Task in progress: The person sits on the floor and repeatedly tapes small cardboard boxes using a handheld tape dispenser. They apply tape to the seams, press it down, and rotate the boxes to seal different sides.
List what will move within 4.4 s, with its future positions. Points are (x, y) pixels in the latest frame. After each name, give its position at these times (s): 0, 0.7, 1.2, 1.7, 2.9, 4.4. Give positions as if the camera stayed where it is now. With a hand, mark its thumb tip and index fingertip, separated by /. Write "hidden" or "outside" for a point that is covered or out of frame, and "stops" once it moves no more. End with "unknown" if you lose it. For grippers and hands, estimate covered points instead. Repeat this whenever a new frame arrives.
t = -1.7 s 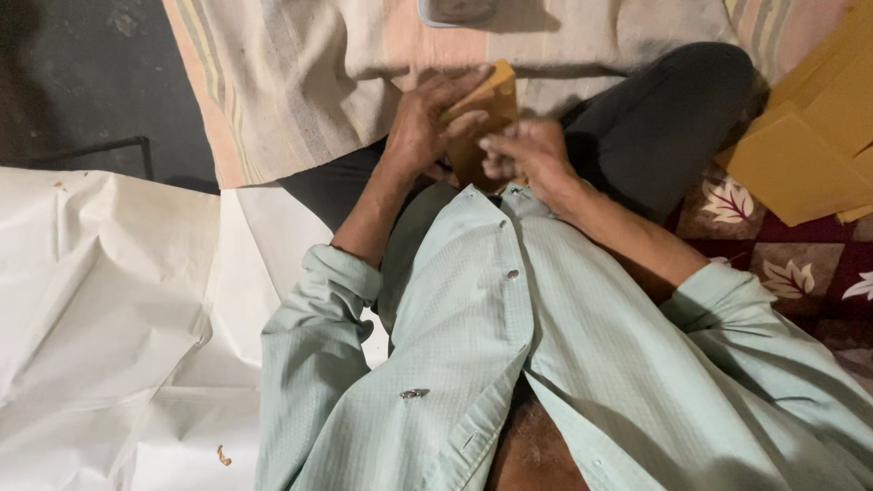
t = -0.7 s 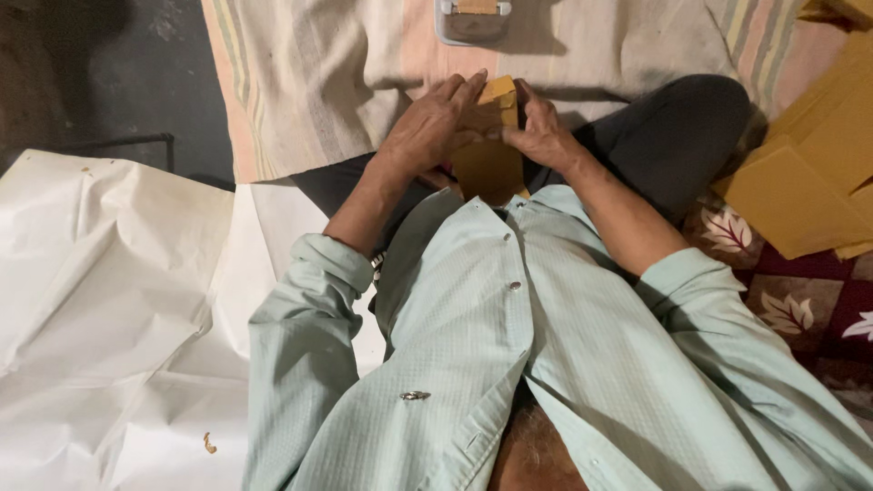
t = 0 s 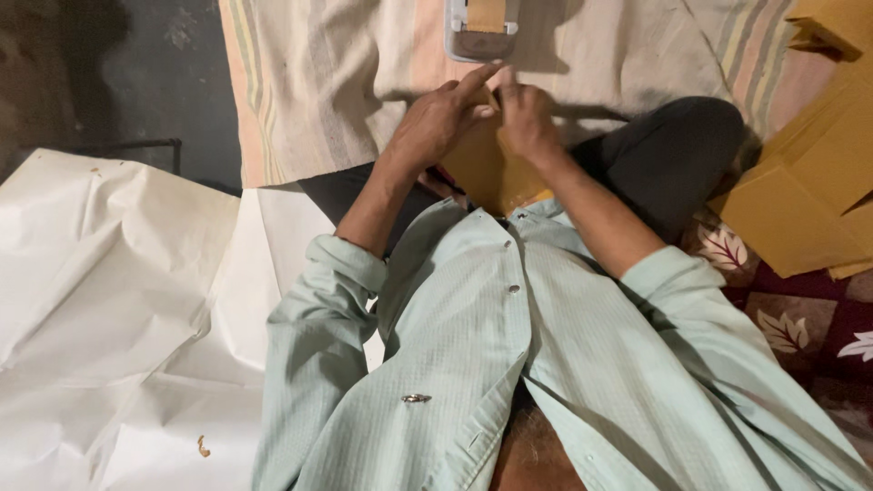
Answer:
small yellow-brown cardboard box: (491, 157) (506, 111) (509, 130) (508, 97) (495, 97) (495, 102)
left hand: (488, 111)/(486, 64) (483, 156)/(436, 92) (449, 165)/(474, 113) (457, 87)/(415, 52) (442, 81)/(427, 78) (452, 76)/(435, 71)
right hand: (502, 75)/(493, 97) (547, 122)/(560, 105) (562, 152)/(574, 69) (559, 106)/(565, 83) (584, 104)/(588, 66) (557, 101)/(561, 82)

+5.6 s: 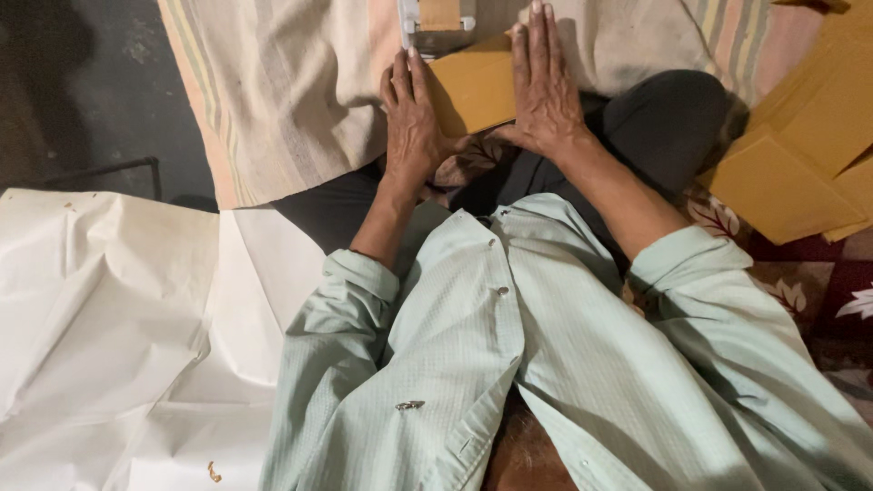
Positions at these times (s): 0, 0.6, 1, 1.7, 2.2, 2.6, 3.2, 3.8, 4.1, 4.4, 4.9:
small yellow-brown cardboard box: (475, 87) (474, 85) (469, 91) (465, 85) (503, 88) (519, 78) (496, 114) (458, 177) (473, 183) (465, 179) (474, 160)
left hand: (465, 141)/(409, 56) (454, 144)/(407, 54) (466, 143)/(405, 63) (410, 77)/(396, 69) (470, 129)/(444, 101) (466, 127)/(454, 101) (433, 102)/(423, 73) (498, 138)/(475, 137) (471, 142)/(453, 153) (374, 161)/(389, 147) (413, 132)/(408, 130)
right hand: (482, 125)/(523, 26) (496, 153)/(509, 72) (502, 128)/(508, 20) (497, 94)/(543, 40) (494, 92)/(501, 40) (495, 117)/(471, 81) (567, 66)/(557, 57) (508, 111)/(510, 111) (508, 120)/(508, 118) (514, 113)/(513, 114) (530, 106)/(532, 104)

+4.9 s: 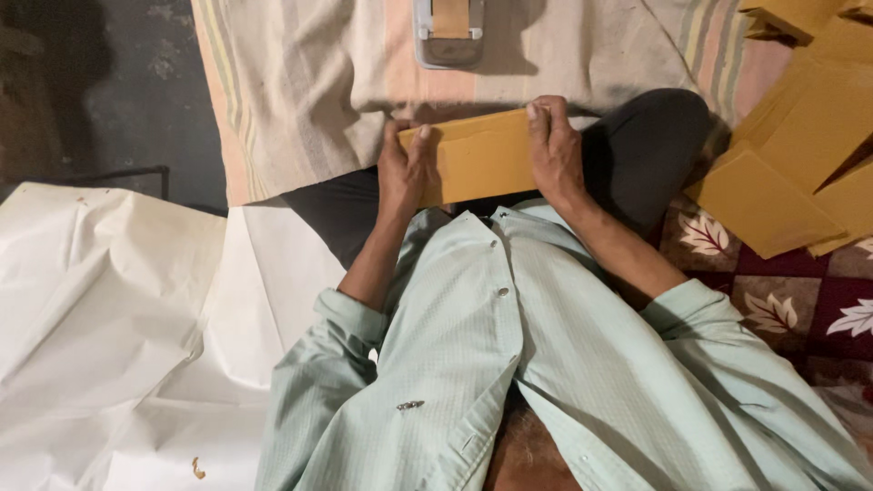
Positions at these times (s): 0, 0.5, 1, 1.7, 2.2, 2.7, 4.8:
small yellow-brown cardboard box: (477, 158) (480, 148) (486, 153) (560, 40) hidden hidden hidden
left hand: (421, 127)/(416, 128) (405, 124)/(409, 123) (434, 128)/(423, 124) (444, 155)/(442, 152) (448, 155)/(445, 149) (449, 153)/(446, 150) (490, 136)/(486, 172)
right hand: (532, 108)/(533, 108) (542, 111)/(535, 111) (547, 169)/(544, 168) (604, 113)/(585, 108) outside outside outside

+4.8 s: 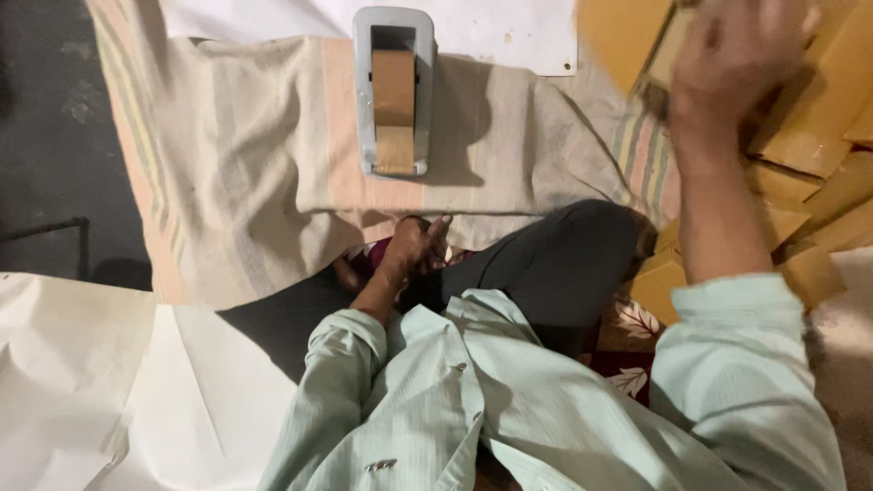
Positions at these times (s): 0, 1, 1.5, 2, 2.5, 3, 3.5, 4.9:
small yellow-brown cardboard box: (648, 34) (411, 278) (409, 281) (423, 272) (426, 284) (426, 290) (437, 277) (444, 294)
left hand: (445, 218)/(441, 252) (386, 251)/(385, 233) (377, 241)/(349, 212) (362, 211)/(377, 222) (364, 228)/(361, 194) (378, 223)/(392, 199) (397, 213)/(371, 176) (428, 242)/(425, 229)
right hand: (736, 18)/outside (530, 220)/(500, 185) (429, 260)/(446, 202) (442, 215)/(435, 208) (436, 199)/(419, 191) (441, 205)/(419, 202) (434, 194)/(433, 193) (461, 223)/(442, 229)

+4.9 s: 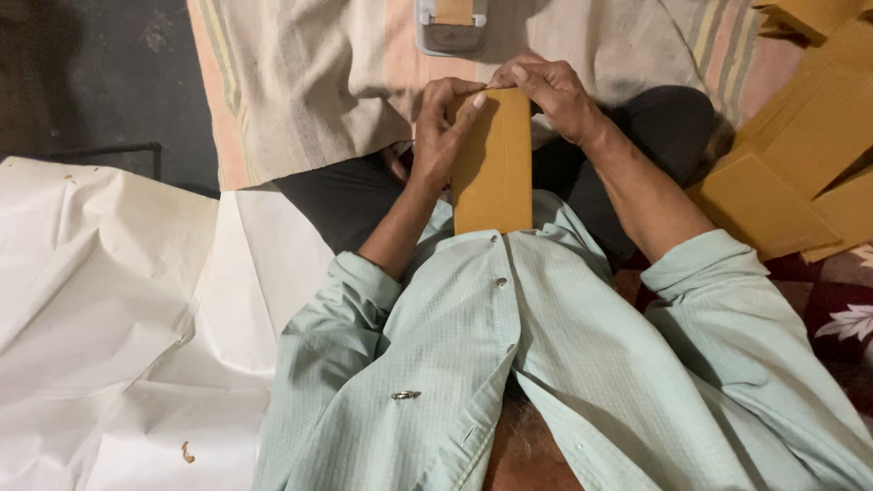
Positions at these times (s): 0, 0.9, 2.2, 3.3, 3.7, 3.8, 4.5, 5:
small yellow-brown cardboard box: (492, 161) (492, 162) (469, 117) (473, 113) (472, 117) (471, 119) (474, 130) (466, 141)
left hand: (480, 97)/(477, 88) (486, 103)/(476, 84) (463, 64)/(457, 41) (467, 52)/(458, 29) (465, 64)/(461, 31) (465, 68)/(461, 33) (459, 82)/(451, 58) (454, 91)/(438, 80)
right hand: (515, 71)/(493, 90) (494, 86)/(496, 86) outside/(477, 10) outside (465, 16)/(465, 36) (467, 22)/(466, 41) (469, 34)/(469, 54) (464, 42)/(470, 58)

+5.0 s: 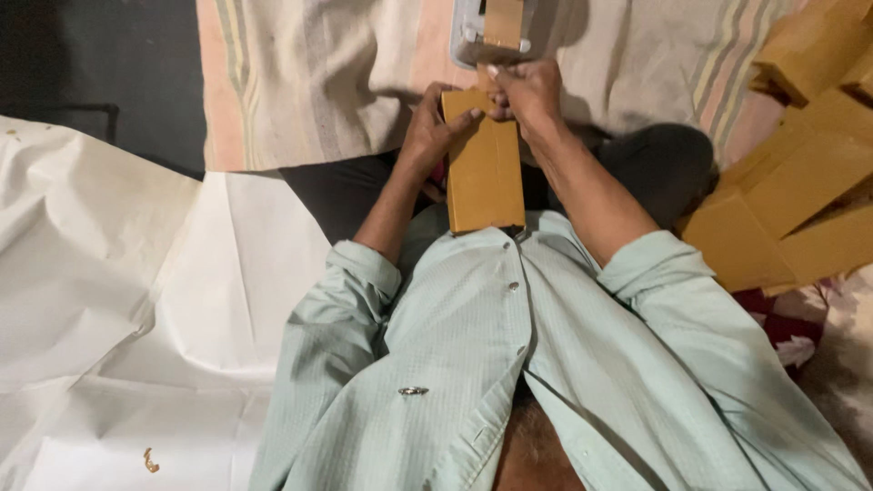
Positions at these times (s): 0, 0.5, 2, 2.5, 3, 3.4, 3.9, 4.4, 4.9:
small yellow-brown cardboard box: (483, 161) (494, 159) (510, 176) (499, 173) (494, 176) (481, 175) (473, 184) (454, 163) (500, 178)
left hand: (480, 112)/(463, 97) (495, 118)/(473, 84) (509, 175)/(521, 103) (483, 174)/(512, 109) (473, 177)/(505, 112) (474, 142)/(479, 91) (491, 149)/(471, 99) (432, 119)/(408, 99) (431, 141)/(444, 166)
right hand: (494, 65)/(496, 81) (534, 104)/(533, 112) (542, 126)/(572, 82) (508, 162)/(557, 111) (499, 139)/(498, 129) (462, 181)/(474, 142) (463, 198)/(472, 157) (519, 156)/(508, 141) (558, 190)/(549, 118)

